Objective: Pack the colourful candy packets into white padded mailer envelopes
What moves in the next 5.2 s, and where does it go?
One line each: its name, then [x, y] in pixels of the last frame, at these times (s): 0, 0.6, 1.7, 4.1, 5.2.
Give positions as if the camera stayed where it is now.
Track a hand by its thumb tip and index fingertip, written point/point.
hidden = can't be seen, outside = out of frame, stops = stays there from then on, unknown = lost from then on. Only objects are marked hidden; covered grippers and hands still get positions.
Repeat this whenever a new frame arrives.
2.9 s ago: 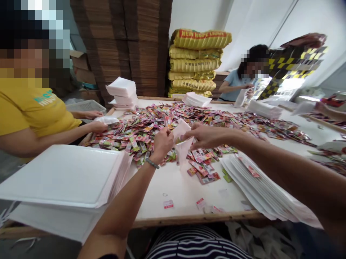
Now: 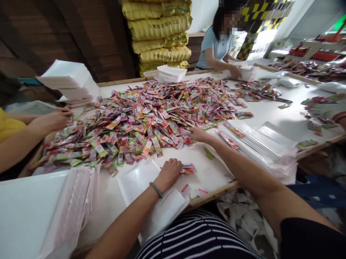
white padded mailer envelope: [151, 198] [151, 198] [151, 198] [151, 198] [138, 192]
bunch of colourful candy packets: [185, 169] [180, 161] [163, 159] [180, 170] [168, 214]
left hand: [179, 170]/[179, 169] [170, 164]/[174, 163] [158, 155]/[157, 154] [186, 178]/[182, 181] [152, 208]/[154, 204]
right hand: [188, 136]/[187, 136] [191, 145]/[194, 144] [172, 161]/[171, 161] [176, 180]/[177, 168] [171, 220]/[165, 213]

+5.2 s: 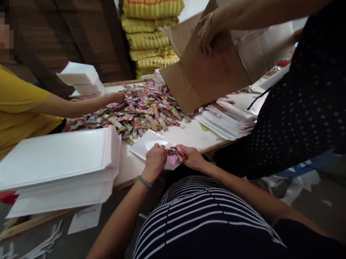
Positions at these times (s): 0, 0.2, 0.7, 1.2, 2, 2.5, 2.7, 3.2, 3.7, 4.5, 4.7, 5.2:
white padded mailer envelope: [151, 147] [150, 146] [153, 145] [155, 146] [162, 127] [162, 123] [161, 126] [166, 123] [169, 112] [181, 121] [191, 122] [196, 149]
bunch of colourful candy packets: [176, 153] [176, 151] [177, 149] [180, 145] [159, 112] [153, 113] [156, 121] [166, 117] [165, 109] hidden hidden hidden
left hand: [165, 149]/[165, 151] [166, 144]/[167, 145] [172, 140]/[173, 145] [174, 141]/[175, 142] [147, 118]/[149, 122] [141, 116]/[145, 121] [148, 118]/[150, 125] [164, 132]/[157, 122] [169, 129]/[166, 125] [179, 127]/[177, 126] [187, 122]/[187, 125] [185, 125]/[185, 128]
right hand: [179, 156]/[174, 153] [182, 151]/[177, 148] [177, 150]/[175, 147] [179, 150]/[176, 147] [165, 121]/[160, 109] [170, 104]/[170, 110] [172, 108]/[170, 94] [169, 123]/[168, 121] [173, 125]/[171, 121] [175, 126]/[177, 128] [185, 114]/[191, 118] [189, 126]/[191, 128]

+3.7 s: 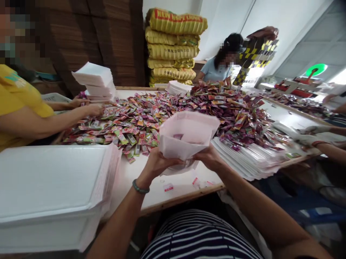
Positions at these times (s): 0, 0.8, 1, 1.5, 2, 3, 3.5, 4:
white padded mailer envelope: [185, 144] [196, 156] [209, 163] [208, 192] [211, 186] [208, 190] [209, 190] [213, 191]
white adhesive backing strip: hidden hidden hidden [195, 152] [247, 136] hidden hidden hidden
left hand: [181, 164]/[178, 155] [194, 162]/[190, 158] [206, 161]/[203, 160] [198, 156]/[197, 158] [199, 155]/[197, 154] [188, 168]/[194, 165] [181, 174]/[194, 169] [194, 180]/[191, 185]
right hand: [187, 160]/[184, 151] [189, 161]/[190, 162] [204, 149]/[209, 154] [202, 156]/[204, 158] [248, 132]/[244, 136] [216, 166]/[212, 166] [223, 178]/[213, 176] [220, 177]/[210, 165]

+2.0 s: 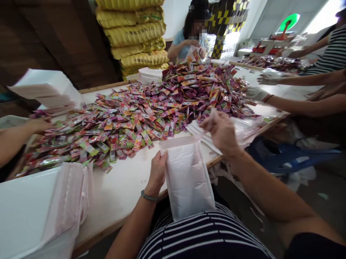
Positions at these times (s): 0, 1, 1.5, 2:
left hand: [169, 151]/[171, 149] [167, 165]/[172, 159] [161, 173]/[173, 163] [173, 177]/[171, 182]
right hand: [212, 115]/[210, 120] [194, 155]/[190, 155] [203, 165]/[193, 165] [197, 166]/[187, 156]

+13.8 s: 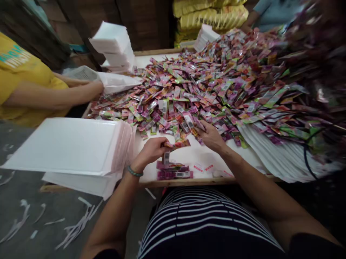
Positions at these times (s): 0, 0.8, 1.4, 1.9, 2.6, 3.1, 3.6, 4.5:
bunch of purple and orange candy packets: [174, 168] [176, 169] [181, 168] [172, 168] [223, 148] [195, 154] [192, 147] [179, 120]
white padded mailer envelope: [71, 147] [71, 147] [71, 147] [74, 154] [160, 142] [165, 139] [163, 154] [169, 143]
left hand: [172, 150]/[172, 150] [180, 181]/[171, 153] [179, 176]/[175, 158] [107, 154]/[102, 149] [180, 159]/[183, 161] [189, 154]/[189, 157] [191, 152]/[190, 156] [164, 122]/[158, 128]
right hand: [195, 130]/[192, 128] [178, 165]/[173, 165] [185, 157]/[185, 148] [182, 175]/[171, 162] [212, 146]/[213, 142] [202, 156]/[195, 149] [195, 160]/[188, 157] [172, 145]/[166, 131]

